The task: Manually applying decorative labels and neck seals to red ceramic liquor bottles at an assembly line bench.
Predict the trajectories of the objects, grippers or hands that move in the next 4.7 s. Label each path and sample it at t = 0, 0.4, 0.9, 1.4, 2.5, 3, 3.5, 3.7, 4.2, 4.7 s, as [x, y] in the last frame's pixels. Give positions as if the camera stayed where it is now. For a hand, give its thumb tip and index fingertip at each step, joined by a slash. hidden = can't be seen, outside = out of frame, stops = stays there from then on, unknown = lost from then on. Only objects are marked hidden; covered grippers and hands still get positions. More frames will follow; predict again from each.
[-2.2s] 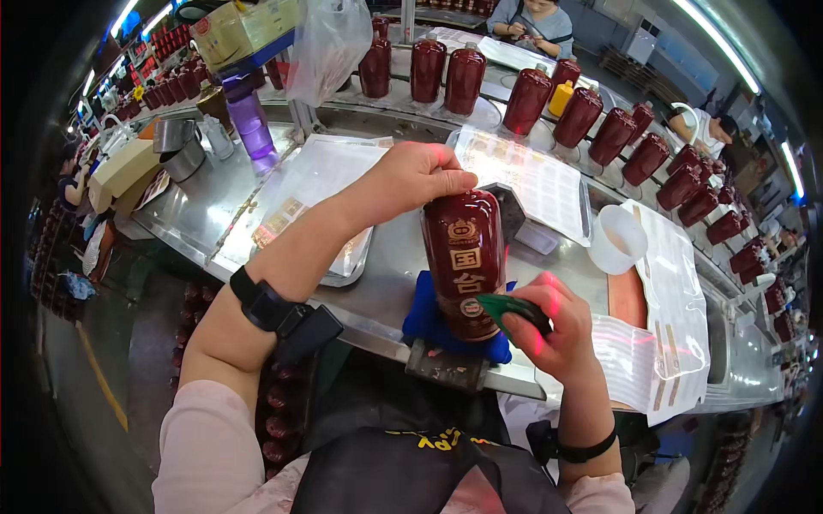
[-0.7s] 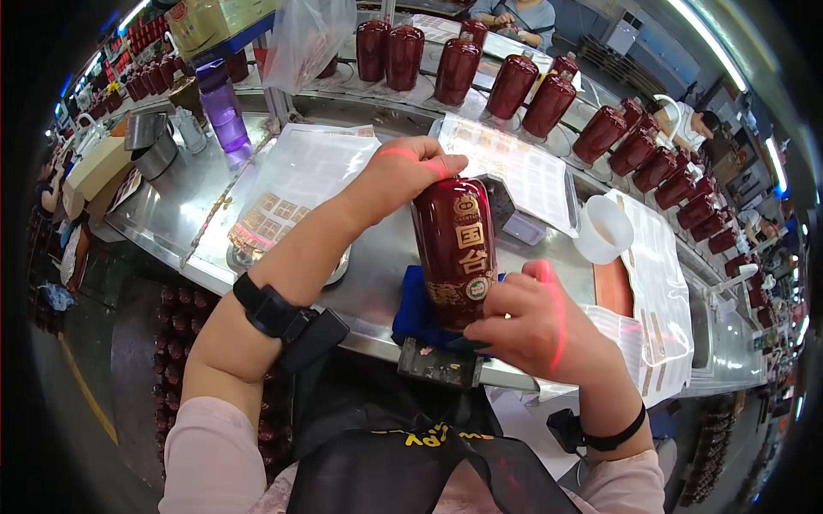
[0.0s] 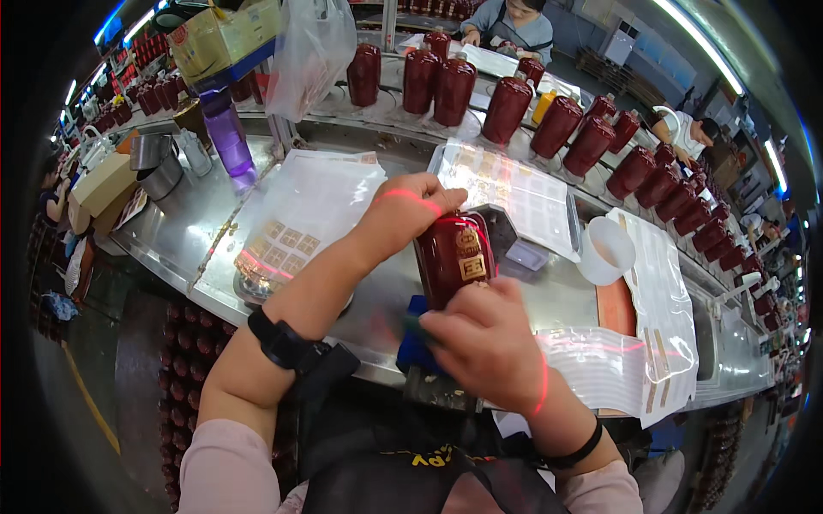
red ceramic bottle with gold labels: [457, 261] [448, 285] [414, 296] [141, 335] hidden hidden hidden hidden hidden hidden
red ceramic bottle: hidden hidden hidden hidden hidden [481, 96] [487, 103] [508, 94] [473, 318] [473, 302]
green plastic squeegee: [419, 332] [517, 216] [525, 244] [342, 284] hidden hidden hidden hidden [551, 309] hidden
left hand: [461, 195]/[441, 210] [448, 205]/[433, 213] [421, 244]/[396, 215] [109, 291]/[105, 299] [297, 215]/[292, 212] [283, 297]/[276, 287] [164, 351]/[160, 339] [206, 302]/[195, 262] [495, 274]/[498, 265] [477, 255]/[493, 256]
right hand: [443, 340]/[433, 330] [514, 218]/[521, 217] [548, 217]/[542, 193] [334, 247]/[302, 248] [281, 369]/[259, 360] [480, 85]/[471, 65] [490, 74]/[502, 72] [524, 46]/[535, 51] [528, 242]/[515, 237] [529, 191]/[511, 178]

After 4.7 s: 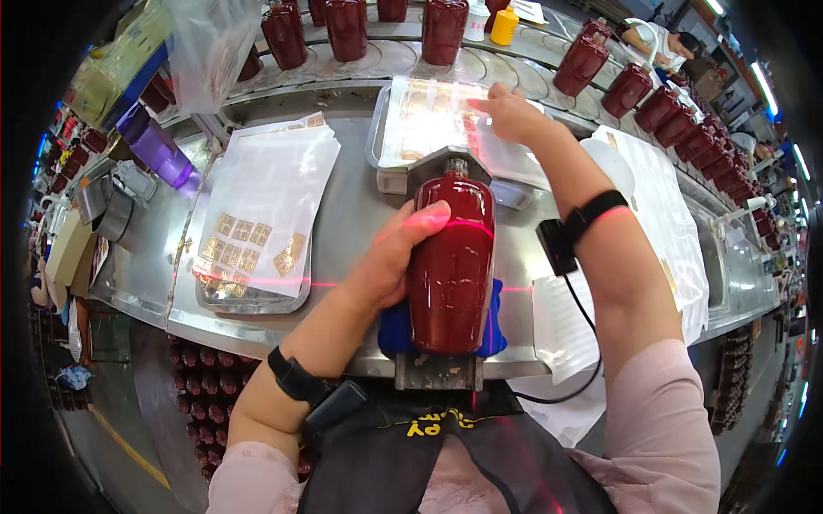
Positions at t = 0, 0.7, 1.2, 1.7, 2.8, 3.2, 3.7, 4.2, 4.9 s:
gold Chinese character decal: hidden hidden [528, 152] [454, 224] [454, 232] stops
left hand: [443, 211]/[464, 205] [433, 209]/[458, 201] [421, 202]/[451, 196] [448, 243]/[414, 191] [459, 264]/[408, 195] [455, 262]/[409, 196] [441, 248]/[410, 194] [443, 250]/[408, 194] [439, 196]/[431, 179]
right hand: [496, 118]/[473, 107] [546, 130]/[561, 132] [551, 140]/[558, 137] [471, 206]/[480, 198] [467, 208]/[484, 204] [464, 206]/[482, 203] [462, 203]/[482, 202] [478, 193]/[485, 187] [471, 243]/[470, 199]

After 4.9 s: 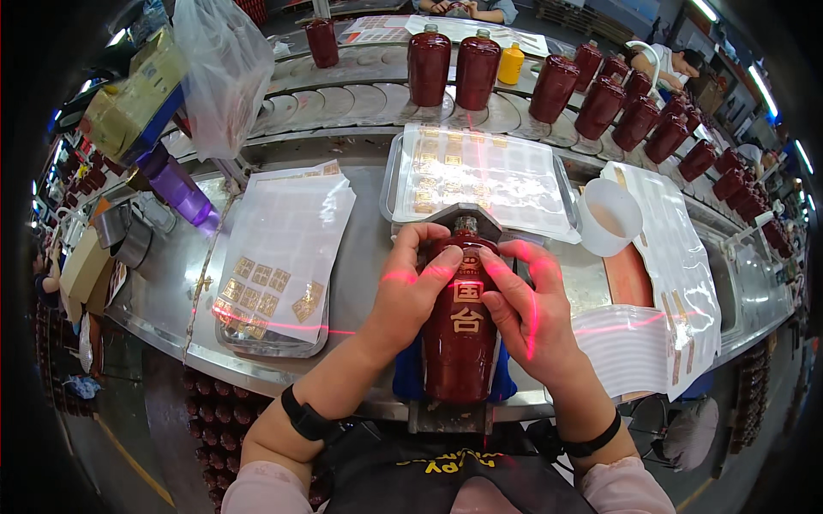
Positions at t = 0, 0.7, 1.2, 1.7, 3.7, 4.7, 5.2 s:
green plastic squeegee: [517, 269] [515, 269] [500, 258] [517, 271] [510, 280] [499, 328] [497, 325]
small white wiping cloth: hidden hidden hidden hidden [441, 257] [419, 313] [450, 306]
left hand: [454, 253]/[447, 234] [457, 256]/[447, 236] [464, 263]/[446, 234] [467, 263]/[448, 236] [435, 296]/[431, 239] [435, 362]/[442, 309] [459, 364]/[477, 323]
right hand: [485, 299]/[485, 258] [484, 299]/[486, 255] [494, 245]/[495, 216] [512, 241]/[520, 226] [498, 281]/[503, 263] [507, 304]/[499, 306] [505, 304]/[496, 304]

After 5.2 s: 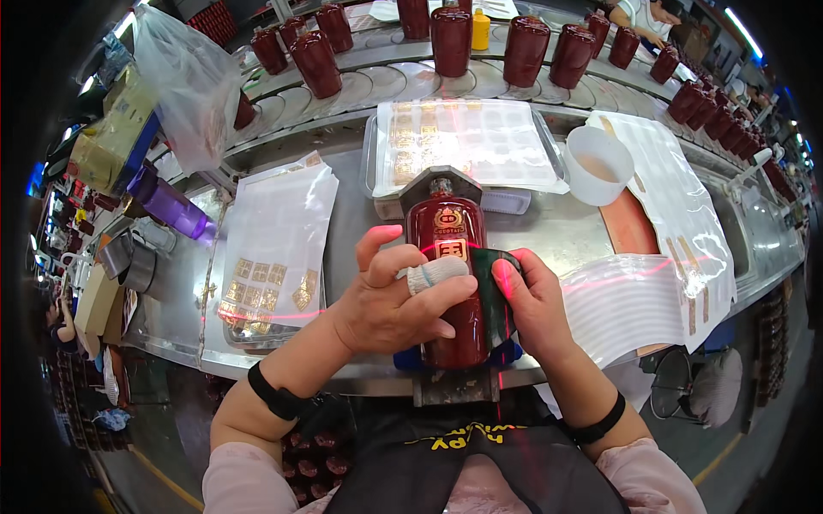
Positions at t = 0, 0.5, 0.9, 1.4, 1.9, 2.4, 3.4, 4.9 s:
green plastic squeegee: [492, 288] [497, 291] [496, 287] [499, 264] [500, 271] [502, 264] [496, 231] hidden
small white wiping cloth: [436, 272] [423, 271] [407, 275] [414, 250] [447, 235] [415, 247] [414, 217] [522, 388]
left hand: [453, 331]/[465, 286] [449, 329]/[451, 270] [434, 322]/[429, 274] [448, 295]/[441, 243] [487, 284]/[481, 225] [418, 272]/[410, 231] [435, 264]/[432, 201] [523, 427]/[541, 411]
right hand: [497, 264]/[490, 266] [498, 269]/[493, 270] [489, 271]/[493, 259] [495, 248]/[495, 239] [500, 253]/[493, 246] [502, 251]/[501, 238] [492, 204]/[487, 203] [589, 373]/[597, 366]

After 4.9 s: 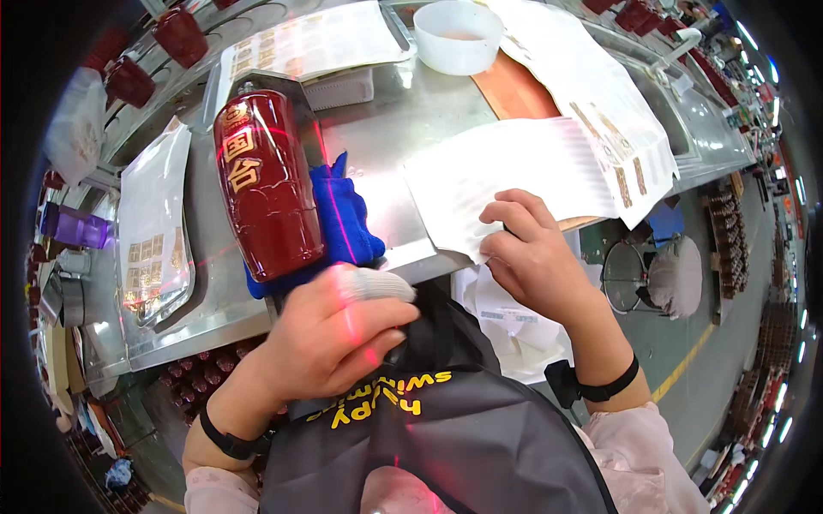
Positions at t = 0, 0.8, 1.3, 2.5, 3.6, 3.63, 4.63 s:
small white wiping cloth: [375, 285] [434, 224] [419, 234] [158, 243] [171, 291] [172, 289] [204, 264]
translucent white cover paper: [508, 177] [529, 173] [541, 175] [554, 290] [554, 290] [554, 290] hidden
gold band decal with green emblem: hidden hidden hidden [517, 31] [535, 44] [542, 49] hidden
left hand: [394, 337]/[409, 311] [444, 244]/[440, 200] [442, 247]/[427, 199] [132, 249]/[153, 204] [149, 306]/[155, 278] [150, 306]/[156, 278] [184, 285]/[185, 267]
right hand: [493, 260]/[497, 248] [450, 223]/[459, 208] [506, 198]/[505, 191] [655, 242]/[654, 221] [587, 101]/[552, 90] [596, 105]/[561, 94] [646, 108]/[652, 108]

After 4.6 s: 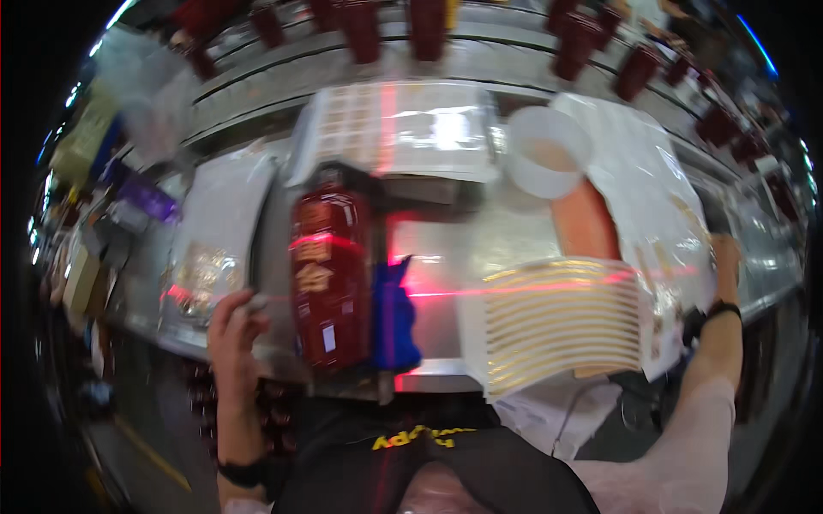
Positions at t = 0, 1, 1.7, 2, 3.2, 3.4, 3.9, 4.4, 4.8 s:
green plastic squeegee: hidden hidden [467, 314] [457, 311] [451, 306] [451, 304] [401, 299] stops
gold band decal with green emblem: hidden [135, 432] [249, 353] [256, 339] [264, 329] stops
left hand: [234, 317]/[237, 300] [275, 324]/[291, 308] [307, 307]/[303, 309] [305, 302]/[300, 304] [308, 299]/[300, 303] [308, 298]/[300, 302] [309, 299]/[301, 302] [308, 296]/[304, 301] [315, 300]/[300, 253]
right hand: [705, 229]/[711, 229] [253, 276]/[274, 256] [425, 303]/[444, 307] [418, 301]/[434, 306] [415, 298]/[430, 303] [415, 298]/[430, 301] [367, 300]/[378, 248] stops

